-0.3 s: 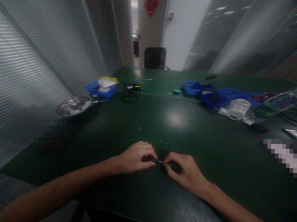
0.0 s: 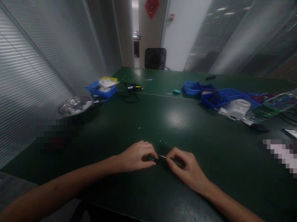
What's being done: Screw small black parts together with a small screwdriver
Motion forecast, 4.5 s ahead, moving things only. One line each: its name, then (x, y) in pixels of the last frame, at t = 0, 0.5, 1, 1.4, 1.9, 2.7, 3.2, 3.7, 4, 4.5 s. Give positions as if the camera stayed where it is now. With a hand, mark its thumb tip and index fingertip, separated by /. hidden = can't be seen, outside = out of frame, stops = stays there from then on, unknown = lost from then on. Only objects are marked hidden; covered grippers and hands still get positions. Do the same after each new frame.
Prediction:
small screwdriver: (171, 160) (167, 165) (167, 165) (169, 162) stops
small black plastic part: (152, 159) (151, 160) (151, 161) (152, 162) (113, 114) (103, 110) stops
left hand: (162, 170)/(164, 165) (159, 169)/(164, 165) (161, 171)/(165, 167) (159, 170)/(166, 168) (120, 120)/(123, 118) (104, 116)/(107, 113) (109, 112)/(108, 111) (111, 113)/(111, 112) stops
right hand: (175, 162)/(176, 168) (174, 170)/(172, 173) (172, 169)/(171, 171) (174, 164)/(174, 169) (174, 166)/(175, 171) stops

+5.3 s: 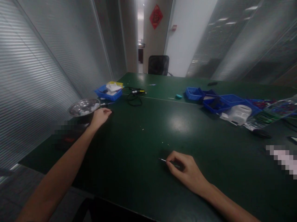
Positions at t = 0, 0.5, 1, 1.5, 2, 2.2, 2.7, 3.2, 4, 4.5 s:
small black plastic part: (110, 113) (152, 145) (155, 156) (155, 157) (156, 157) (156, 157) (155, 157) (148, 144) (105, 110) (106, 112)
left hand: (118, 116)/(118, 116) (159, 151)/(161, 148) (162, 167)/(165, 163) (164, 167)/(166, 164) (164, 168)/(166, 164) (164, 168)/(166, 164) (164, 168)/(166, 164) (152, 150)/(158, 150) (111, 116)/(112, 112) (111, 116)/(112, 114)

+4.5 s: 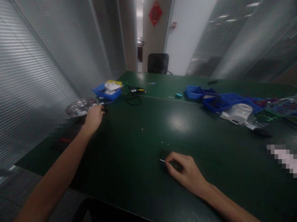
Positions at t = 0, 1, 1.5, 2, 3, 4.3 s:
shiny metal bowl of small parts: (82, 108) (82, 108) (83, 108) (98, 93) (152, 92) (152, 92)
left hand: (110, 116)/(111, 114) (105, 109)/(108, 107) (78, 113)/(75, 118) (92, 101)/(92, 104) (150, 107)/(151, 104) (109, 113)/(109, 111)

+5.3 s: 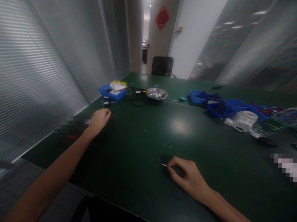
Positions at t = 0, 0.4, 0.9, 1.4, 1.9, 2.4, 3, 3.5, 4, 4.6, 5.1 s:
small black plastic part: (110, 111) (110, 111) (110, 111) (110, 111) (110, 111) (110, 111) (110, 111) (110, 111) (124, 126) (154, 159) (155, 160)
left hand: (117, 117)/(118, 118) (111, 111)/(111, 110) (118, 117)/(119, 116) (114, 112)/(115, 110) (115, 112)/(115, 110) (117, 113)/(117, 112) (118, 114)/(117, 113) (118, 114)/(117, 114) (120, 116)/(121, 116) (164, 169)/(166, 165) (164, 170)/(165, 167)

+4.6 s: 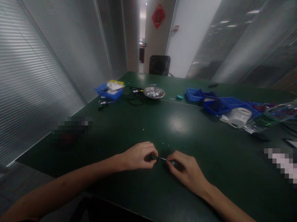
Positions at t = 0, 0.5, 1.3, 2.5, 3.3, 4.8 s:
small black plastic part: (152, 157) (153, 158) (153, 159) (106, 108) (107, 109) (118, 110)
left hand: (162, 167)/(165, 164) (162, 168)/(164, 165) (162, 169)/(165, 165) (114, 114)/(113, 111) (112, 111)/(112, 109) (128, 115)/(128, 113)

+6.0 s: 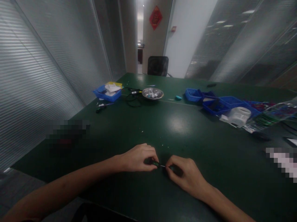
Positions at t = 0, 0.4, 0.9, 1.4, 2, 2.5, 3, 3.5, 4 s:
small black plastic part: (154, 163) (156, 164) (155, 163) (155, 164) (137, 134) (103, 112) stops
left hand: (163, 174)/(164, 169) (164, 175)/(165, 170) (163, 174)/(165, 168) (163, 174)/(165, 169) (142, 140)/(147, 139) (108, 117)/(111, 115) (106, 116)/(107, 115) (104, 112)/(105, 111) (108, 113)/(108, 112)

